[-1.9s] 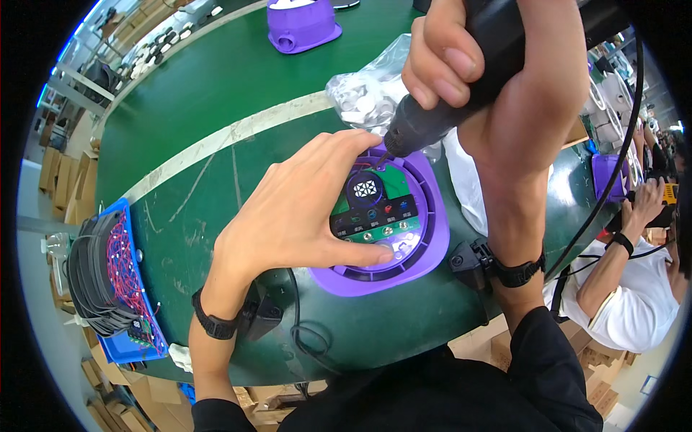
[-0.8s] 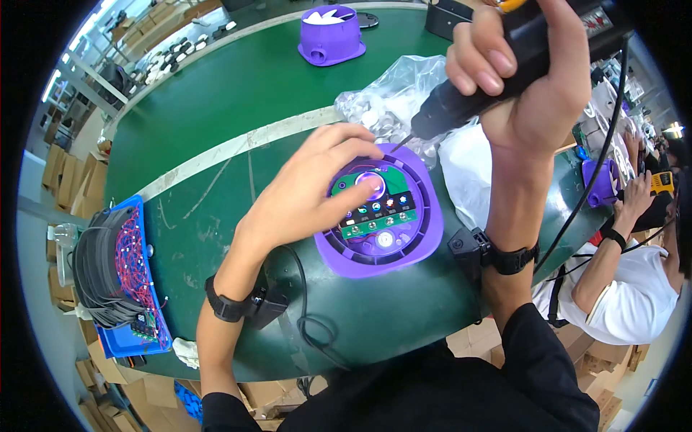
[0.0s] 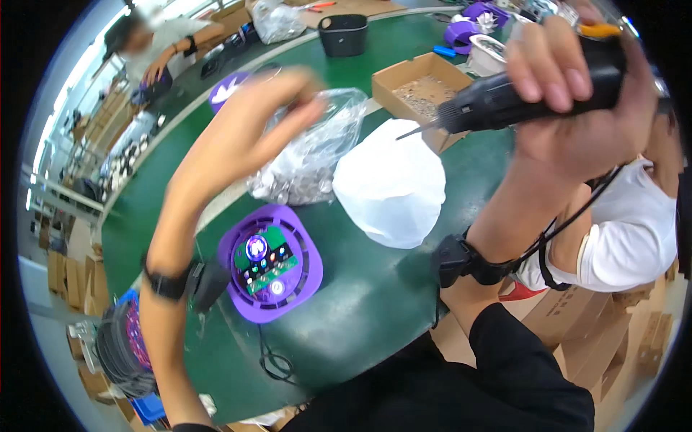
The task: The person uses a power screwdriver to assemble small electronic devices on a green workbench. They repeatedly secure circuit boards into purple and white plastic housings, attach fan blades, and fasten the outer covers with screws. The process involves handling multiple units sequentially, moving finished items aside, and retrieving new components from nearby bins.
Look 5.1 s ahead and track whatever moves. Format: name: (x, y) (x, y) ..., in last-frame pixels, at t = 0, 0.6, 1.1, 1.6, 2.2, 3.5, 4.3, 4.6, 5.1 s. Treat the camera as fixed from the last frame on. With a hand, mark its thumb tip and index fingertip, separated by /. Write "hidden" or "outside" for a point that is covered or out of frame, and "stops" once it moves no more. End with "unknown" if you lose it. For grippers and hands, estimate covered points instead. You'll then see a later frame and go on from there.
black power screwdriver: (541, 84) (214, 207) (192, 240) (195, 239) (195, 250) (237, 166) (415, 202) (368, 205) (361, 199)
purple fan housing: (270, 262) (276, 260) (276, 261) (279, 259) (283, 257) (280, 259) (282, 256) (264, 272) (260, 283)
green circuit board with display: (265, 259) (264, 259) (257, 264) (254, 265) (253, 269) (252, 268) (274, 258) (250, 279) (227, 284)
left hand: (316, 112)/(311, 110) (287, 296)/(255, 228) (288, 290)/(256, 228) (289, 289)/(257, 225) (292, 288)/(259, 226) (276, 264)/(262, 248) (291, 268)/(288, 217) (264, 298)/(255, 238) (256, 289)/(233, 242)

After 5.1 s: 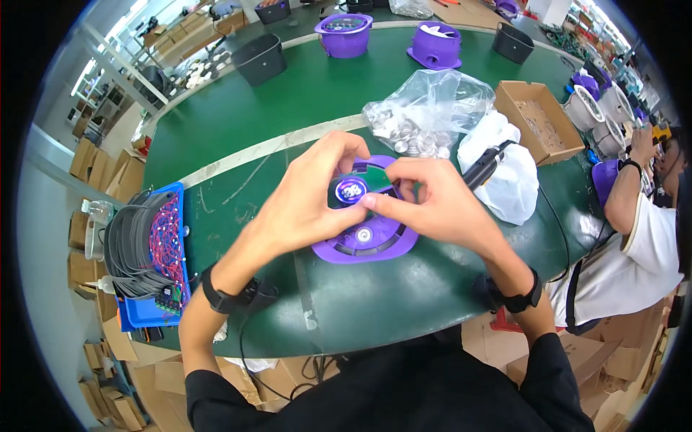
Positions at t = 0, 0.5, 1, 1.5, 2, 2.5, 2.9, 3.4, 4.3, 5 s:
black power screwdriver: (483, 167) (483, 167) (483, 167) (483, 167) (483, 167) (483, 167) (483, 167) (483, 167) (468, 167) (460, 157)
purple fan housing: (365, 213) (371, 222) (371, 222) (385, 275) (367, 286) (368, 291) (340, 305) (373, 235) (331, 214) (353, 208)
green circuit board with display: (362, 192) (383, 192) (387, 203) (394, 255) (310, 329) (351, 301) (346, 292) hidden hidden hidden
blue battery: hidden (358, 222) (365, 224) (322, 206) (267, 408) hidden hidden hidden hidden hidden
left hand: (363, 216)/(362, 160) (368, 168)/(336, 177) (380, 174)/(350, 201) (350, 119)/(328, 164) (247, 388)/(252, 411) (194, 403)/(205, 405) (312, 349)/(270, 316) (325, 248)/(318, 230) (328, 227)/(324, 154) (369, 216)/(346, 137)
right hand: (375, 202)/(393, 197) (396, 166)/(395, 176) (401, 180)/(402, 186) (377, 256)/(376, 249) (418, 226)/(407, 207) (454, 190)/(442, 182) (530, 156)/(526, 143) (503, 168)/(513, 179) (474, 143)/(494, 165) (458, 137)/(493, 137)

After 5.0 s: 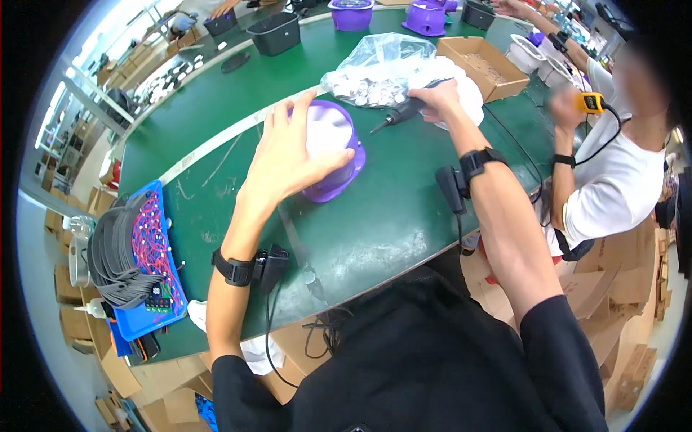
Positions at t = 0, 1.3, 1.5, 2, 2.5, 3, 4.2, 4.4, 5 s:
black power screwdriver: (414, 106) (364, 44) (364, 50) (367, 54) (363, 47) (369, 45) outside (377, 20) (361, 55)
purple fan housing: (328, 149) (330, 119) (333, 116) (334, 116) (333, 117) (334, 118) (325, 128) (329, 125) (331, 119)
left hand: (343, 156)/(311, 93) (338, 155)/(324, 93) (336, 154)/(325, 92) (337, 155)/(326, 92) (339, 152)/(326, 93) (338, 154)/(325, 91) (318, 170)/(319, 97) (318, 172)/(328, 102) (315, 166)/(331, 98)
right hand: (409, 93)/(442, 89) outside/(342, 16) outside/(345, 22) outside/(348, 20) (317, 10)/(342, 34) outside/(359, 26) outside outside/(350, 11) outside/(343, 19)

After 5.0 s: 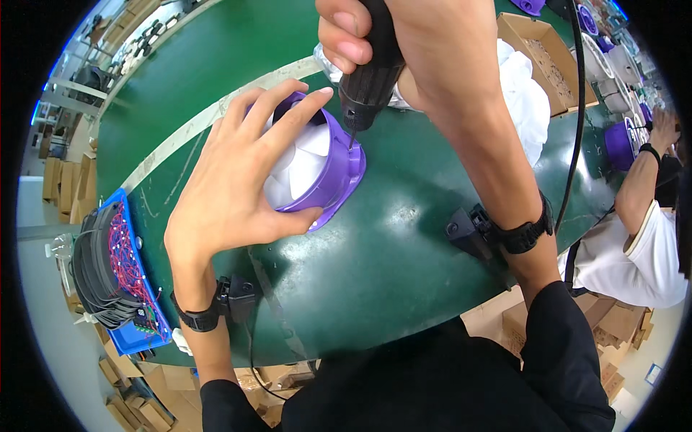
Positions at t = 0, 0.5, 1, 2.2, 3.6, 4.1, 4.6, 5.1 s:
black power screwdriver: (376, 49) (349, 98) (370, 61) (466, 8) (402, 49) (400, 43) (440, 7) (434, 12)
purple fan housing: (310, 160) (313, 159) (311, 159) (317, 180) (321, 168) (320, 168) (324, 167) (323, 176)
left hand: (293, 207)/(319, 102) (310, 200)/(329, 110) (303, 206)/(323, 108) (316, 218)/(329, 108) (320, 217)/(323, 109) (322, 216)/(324, 111) (321, 211)/(330, 111) (318, 215)/(329, 108)

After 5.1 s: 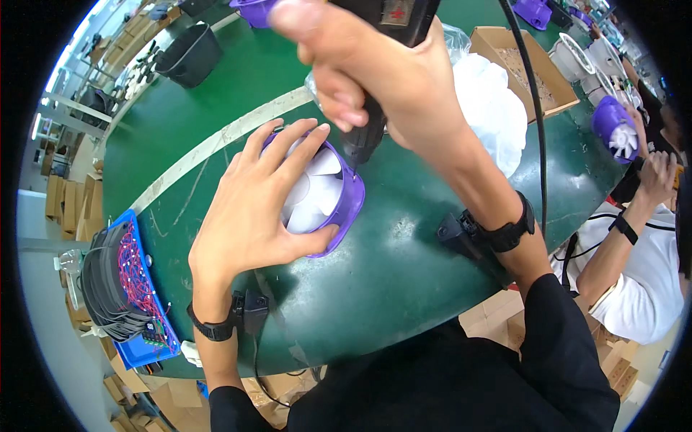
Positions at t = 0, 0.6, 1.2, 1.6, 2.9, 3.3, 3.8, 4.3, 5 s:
black power screwdriver: (378, 59) (578, 40) (405, 83) (374, 43) (291, 29) (639, 90) (606, 56) (620, 49) (614, 50)
purple fan housing: (317, 194) (297, 210) (326, 201) (325, 206) (313, 234) (312, 207) (283, 212) (227, 109) (272, 63)
purple fan housing: (254, 11) (254, 11) (254, 11) (254, 11) (254, 11) (254, 11) (254, 11) (254, 11) outside
left hand: (314, 229)/(319, 135) (312, 240)/(280, 143) (301, 248)/(328, 142) (291, 246)/(314, 148) (282, 266)/(282, 181) (284, 253)/(299, 147) (281, 263)/(217, 162) (226, 126)/(178, 99) outside
right hand: outside/(324, 25) (569, 7)/(565, 18) outside/(352, 26) (306, 8)/(323, 36) (246, 95)/(288, 98) unknown

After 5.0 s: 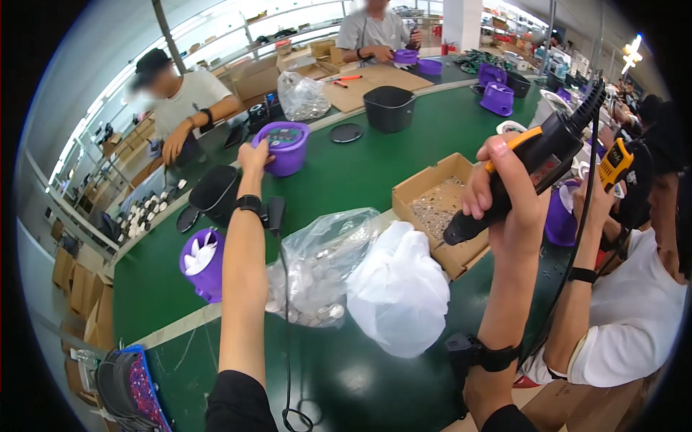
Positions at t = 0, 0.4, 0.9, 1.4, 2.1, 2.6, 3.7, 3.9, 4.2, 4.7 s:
black power screwdriver: (519, 173) (486, 227) (270, 405) (296, 378) outside outside outside outside outside outside
purple fan housing: (283, 148) (250, 243) (291, 409) (291, 409) (308, 408) stops
left hand: (264, 139)/(260, 146) (214, 242)/(204, 241) (210, 411)/(196, 400) outside (313, 427)/(299, 382) (313, 425)/(299, 383) (315, 422)/(302, 382) (315, 423)/(302, 383) (318, 421)/(301, 387) (318, 420)/(299, 389)
right hand: (497, 137)/(483, 149) (548, 145)/(478, 173) (280, 431)/(238, 386) (294, 384)/(256, 369) outside outside outside outside outside outside

